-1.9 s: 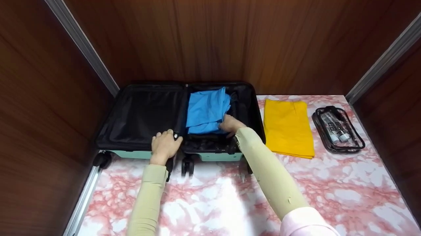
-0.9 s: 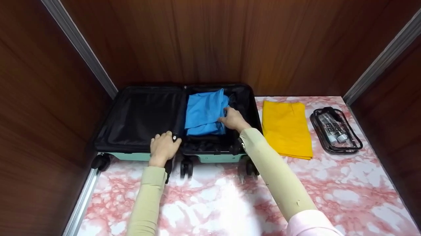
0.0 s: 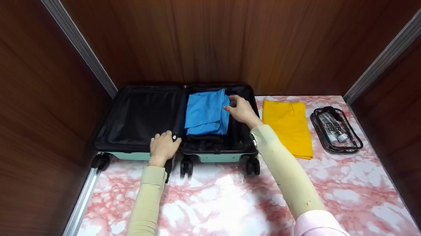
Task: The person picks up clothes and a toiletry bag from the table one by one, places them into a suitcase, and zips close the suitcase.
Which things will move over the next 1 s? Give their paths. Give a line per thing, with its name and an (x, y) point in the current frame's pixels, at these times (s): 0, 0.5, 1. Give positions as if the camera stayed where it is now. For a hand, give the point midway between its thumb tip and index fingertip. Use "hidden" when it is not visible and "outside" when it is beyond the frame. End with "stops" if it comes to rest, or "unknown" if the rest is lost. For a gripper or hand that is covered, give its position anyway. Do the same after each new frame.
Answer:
right hand: (229, 100) (239, 93) unknown

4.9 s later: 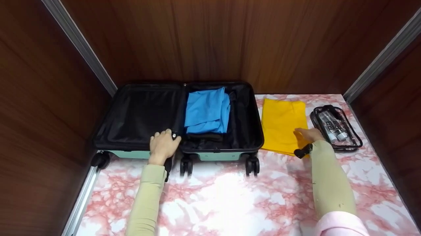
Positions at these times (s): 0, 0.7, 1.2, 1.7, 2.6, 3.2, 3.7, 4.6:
folded yellow garment: (285, 127) (284, 125) (284, 125) (284, 124) (284, 121) (284, 119) (284, 117) (286, 114)

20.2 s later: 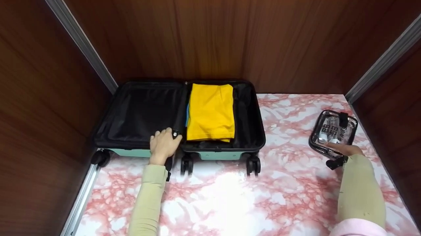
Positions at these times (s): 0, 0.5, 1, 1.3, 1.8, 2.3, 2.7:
clear toiletry bag with black trim: hidden hidden (333, 133) (332, 133) (332, 130) (331, 124) (332, 119)

